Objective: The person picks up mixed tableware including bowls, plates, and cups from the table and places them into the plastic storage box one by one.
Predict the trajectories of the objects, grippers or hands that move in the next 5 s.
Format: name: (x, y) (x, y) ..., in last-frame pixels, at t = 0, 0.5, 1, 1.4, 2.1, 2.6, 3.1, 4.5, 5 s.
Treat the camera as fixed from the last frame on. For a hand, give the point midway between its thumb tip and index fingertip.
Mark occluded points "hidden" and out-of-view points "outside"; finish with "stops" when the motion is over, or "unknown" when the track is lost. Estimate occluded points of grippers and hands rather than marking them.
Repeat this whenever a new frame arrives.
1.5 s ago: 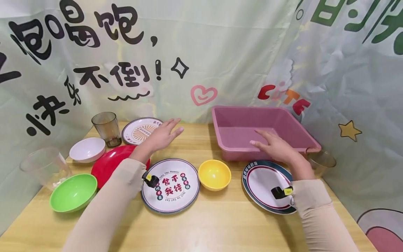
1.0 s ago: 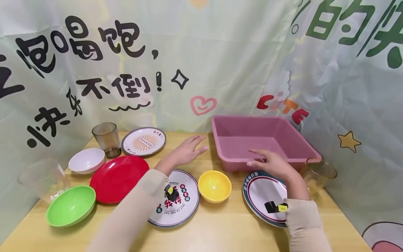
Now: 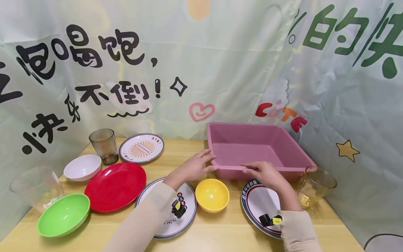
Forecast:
pink plastic storage box: (257, 149) (250, 150) (242, 150) (236, 149) (224, 150) (224, 150) (216, 150) (199, 148) (201, 149)
left hand: (220, 162) (212, 162) (204, 163) (198, 164) (186, 160) (181, 151) (173, 151) (155, 152) (155, 150)
right hand: (246, 170) (240, 170) (231, 171) (229, 170) (253, 157) (277, 154) (273, 156) (253, 156) (257, 156)

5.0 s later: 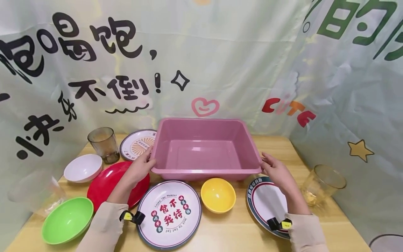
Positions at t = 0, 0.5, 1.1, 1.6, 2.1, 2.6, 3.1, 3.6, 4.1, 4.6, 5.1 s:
pink plastic storage box: (205, 148) (204, 152) (201, 158) stops
white plate with red Chinese characters: (169, 213) (169, 213) (169, 213) (169, 213) (169, 213) (167, 222) (168, 224) (168, 224) (163, 223) (165, 214) (168, 190)
left hand: (158, 151) (158, 153) (155, 156) (156, 164) (159, 188) (163, 197) (161, 200) (161, 198) (156, 196) (150, 184) (147, 162)
right hand: (265, 156) (263, 160) (267, 166) (268, 166) (262, 158) (261, 157) (260, 157) (260, 157) (261, 158) stops

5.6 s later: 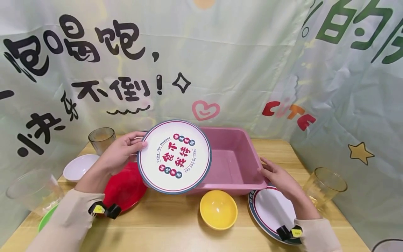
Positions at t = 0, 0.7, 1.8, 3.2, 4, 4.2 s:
white plate with red Chinese characters: (175, 157) (185, 142) (196, 129) (192, 138) (190, 153) (190, 156)
left hand: (152, 141) (162, 129) (174, 121) (174, 125) (178, 136) (175, 141)
right hand: (263, 163) (250, 139) (223, 126) (215, 134) (216, 154) (214, 158)

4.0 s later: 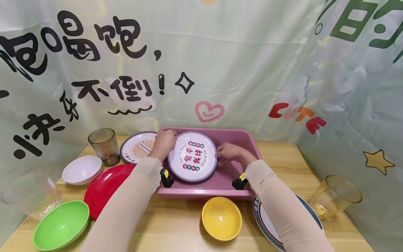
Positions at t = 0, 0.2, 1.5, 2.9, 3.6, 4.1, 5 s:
white plate with red Chinese characters: (193, 157) (192, 160) (190, 170) stops
left hand: (180, 138) (177, 143) (177, 152) (178, 146) (167, 146) (156, 150) (156, 156)
right hand: (220, 158) (218, 161) (216, 172) (229, 151) (252, 152) (266, 157) (287, 170)

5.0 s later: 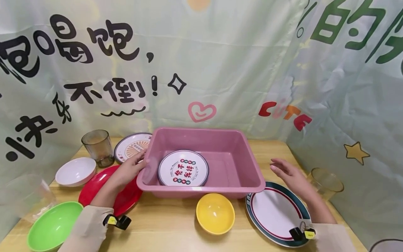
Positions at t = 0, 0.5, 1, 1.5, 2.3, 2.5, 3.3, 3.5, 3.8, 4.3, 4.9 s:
white plate with teal and red rim: (278, 214) (278, 214) (278, 214) (278, 214) (278, 214) (278, 214) (279, 214) (280, 215) (281, 215) (285, 212) (290, 201)
right hand: (276, 165) (276, 171) (272, 178) (271, 185) (274, 188) (274, 187) (277, 184) (279, 184) (281, 185) (285, 181) (295, 175)

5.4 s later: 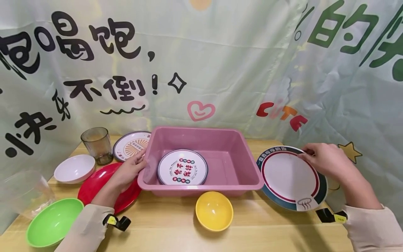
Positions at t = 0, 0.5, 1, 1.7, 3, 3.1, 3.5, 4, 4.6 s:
white plate with teal and red rim: (292, 178) (291, 156) (281, 144) (255, 136) (214, 135) (211, 136) (203, 137) (196, 139) (193, 149)
left hand: (151, 155) (151, 155) (151, 150) (169, 134) (191, 123) (190, 123) (185, 121) (179, 123) (178, 132)
right hand: (304, 157) (310, 135) (303, 123) (279, 116) (239, 120) (236, 121) (227, 126) (218, 130) (214, 143)

